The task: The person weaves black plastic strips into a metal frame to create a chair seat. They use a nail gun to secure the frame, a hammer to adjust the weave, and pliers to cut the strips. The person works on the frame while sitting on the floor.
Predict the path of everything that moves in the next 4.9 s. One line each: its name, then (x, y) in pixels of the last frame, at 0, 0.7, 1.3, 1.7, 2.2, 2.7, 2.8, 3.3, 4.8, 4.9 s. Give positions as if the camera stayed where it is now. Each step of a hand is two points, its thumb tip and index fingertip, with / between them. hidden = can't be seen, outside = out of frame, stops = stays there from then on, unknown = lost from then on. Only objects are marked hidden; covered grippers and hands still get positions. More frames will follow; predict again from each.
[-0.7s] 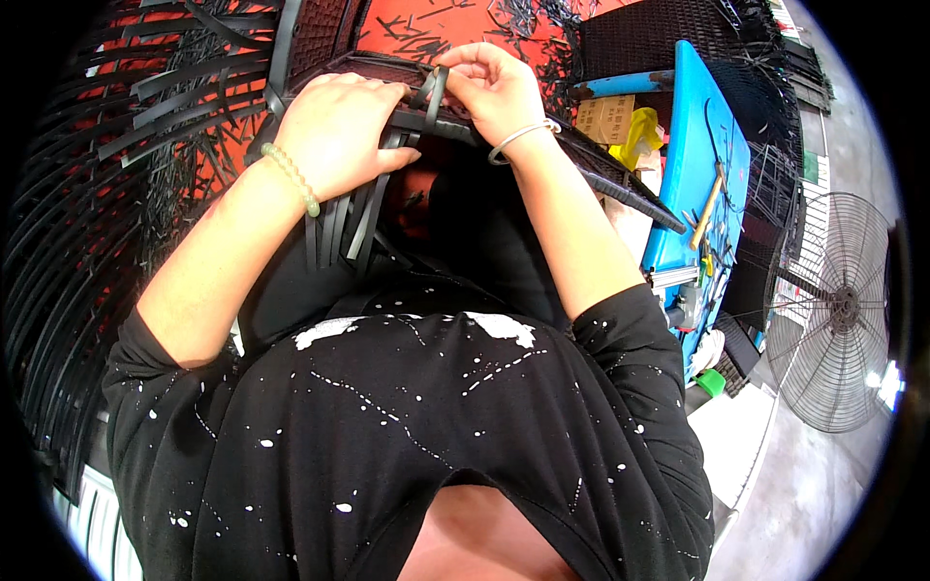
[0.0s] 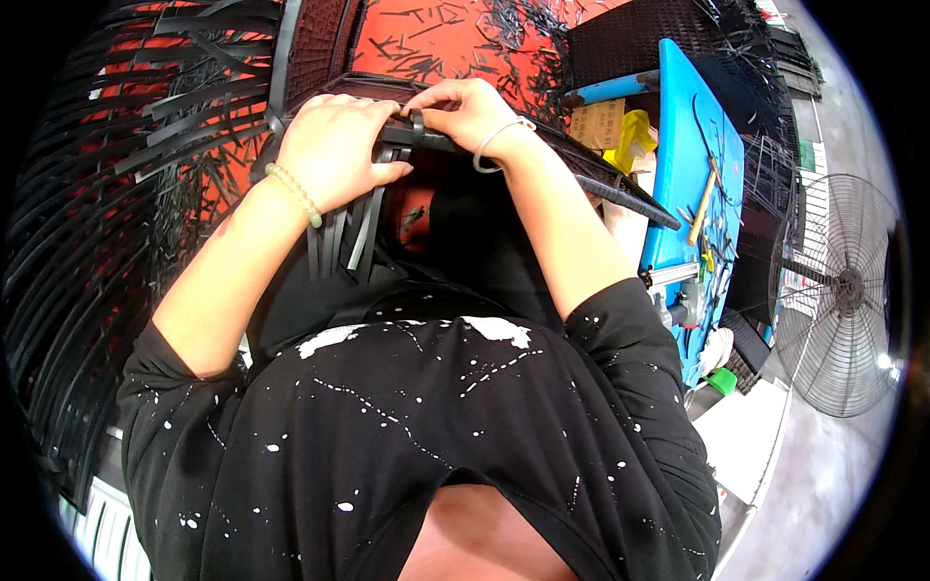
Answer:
black plastic strip: (417, 123) (420, 109) (411, 131) (413, 140) (404, 143) (404, 138) (401, 141) (402, 136) hidden hidden
woven black chair frame: (459, 141) (461, 141) (462, 136) (481, 143) (477, 138) (482, 133) (485, 135) (487, 136) (473, 125) (472, 127)
left hand: (396, 165)/(391, 110) (394, 165)/(390, 109) (388, 159)/(400, 104) (398, 169)/(399, 155) (397, 161)/(399, 145) (396, 152)/(403, 142) (395, 156)/(400, 148) (400, 150)/(405, 143) (376, 88)/(350, 104) (384, 89)/(358, 105)
right hand: (416, 117)/(411, 112) (424, 98)/(418, 92) (415, 137)/(404, 128) (415, 153)/(401, 123) (408, 146)/(408, 123) (409, 147)/(407, 122) (410, 145)/(410, 125) (409, 143)/(415, 131) (683, 312)/(669, 318) (685, 309)/(667, 312)

